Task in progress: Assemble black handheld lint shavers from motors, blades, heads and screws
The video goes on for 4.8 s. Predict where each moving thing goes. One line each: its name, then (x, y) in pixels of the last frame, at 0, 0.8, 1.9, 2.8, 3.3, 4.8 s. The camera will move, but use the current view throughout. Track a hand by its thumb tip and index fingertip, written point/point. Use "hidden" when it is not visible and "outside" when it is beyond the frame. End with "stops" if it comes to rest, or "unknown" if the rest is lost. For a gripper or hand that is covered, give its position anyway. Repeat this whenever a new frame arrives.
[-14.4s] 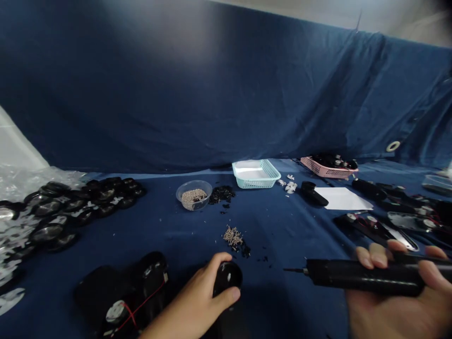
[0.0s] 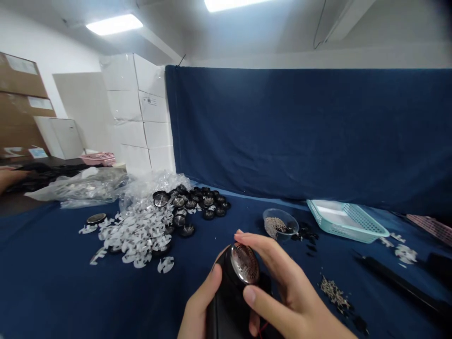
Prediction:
black lint shaver body: (230, 299) (234, 306) (233, 295) (249, 302) (198, 270) hidden
round metal mesh shaver head: (244, 263) (259, 289) (255, 286) (263, 280) (218, 255) hidden
left hand: (222, 258)/(241, 238) (247, 290)/(238, 261) (249, 298)/(233, 263) (272, 325)/(250, 273) (201, 284)/(197, 246) unknown
right hand: (246, 296)/(240, 248) (257, 314)/(247, 249) (262, 256)/(243, 279) (271, 273)/(244, 267) (218, 270)/(210, 242) unknown

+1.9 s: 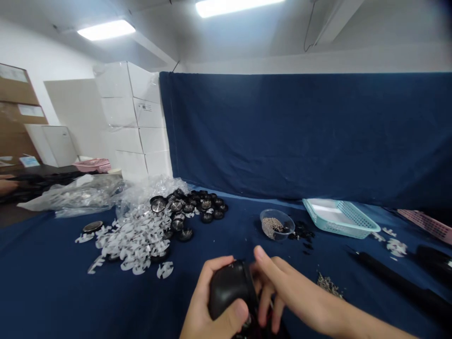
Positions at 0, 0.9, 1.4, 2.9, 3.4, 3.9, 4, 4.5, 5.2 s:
black lint shaver body: (232, 296) (247, 302) (197, 273) hidden hidden hidden hidden hidden hidden
round metal mesh shaver head: (252, 286) (260, 281) (216, 258) hidden hidden hidden hidden hidden hidden
black shaver housing with red wire: hidden hidden hidden hidden (268, 308) (268, 308) (268, 308) (263, 311) (270, 332)
left hand: (246, 298)/(231, 265) (268, 322)/(247, 274) (200, 286)/(195, 251) unknown
right hand: (258, 257)/(241, 281) (267, 272)/(242, 269) (216, 273)/(208, 246) unknown

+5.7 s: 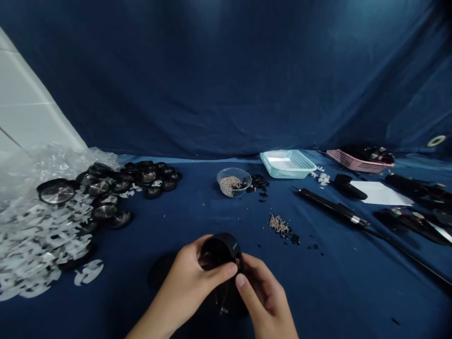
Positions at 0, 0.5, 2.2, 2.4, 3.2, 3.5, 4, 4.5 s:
black shaver housing with red wire: (226, 273) (221, 259) hidden hidden (222, 262) (224, 266) (224, 273) (224, 273)
small black switch button: hidden hidden (236, 239) (238, 240) (238, 243) stops
left hand: (237, 260)/(229, 246) (234, 242)/(224, 224) unknown
right hand: (241, 272)/(236, 254) (273, 212)/(269, 207) (239, 242)/(237, 240) (240, 247)/(233, 244) (241, 241)/(234, 243) (238, 245)/(234, 244) (239, 245)/(237, 246) (240, 249)/(235, 245)

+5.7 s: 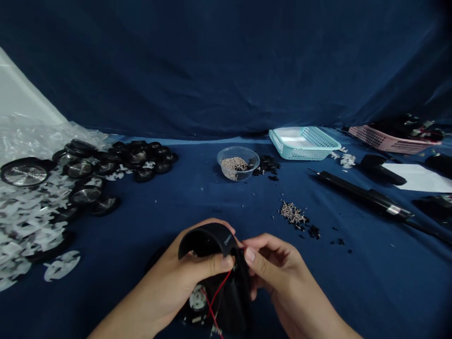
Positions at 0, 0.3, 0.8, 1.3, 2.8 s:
black shaver housing with red wire: (222, 275) (219, 280) (214, 281) (215, 283) (204, 281)
small black switch button: (242, 250) (241, 255) (237, 256) (238, 254) (228, 257)
left hand: (240, 258)/(233, 233) (233, 261)/(227, 244) (229, 260)/(226, 247) (228, 260)/(221, 256) (220, 250)/(216, 249)
right hand: (245, 252)/(242, 254) (240, 248)/(247, 270) (235, 251)/(240, 274) (237, 252)/(238, 269) (233, 268)/(223, 249)

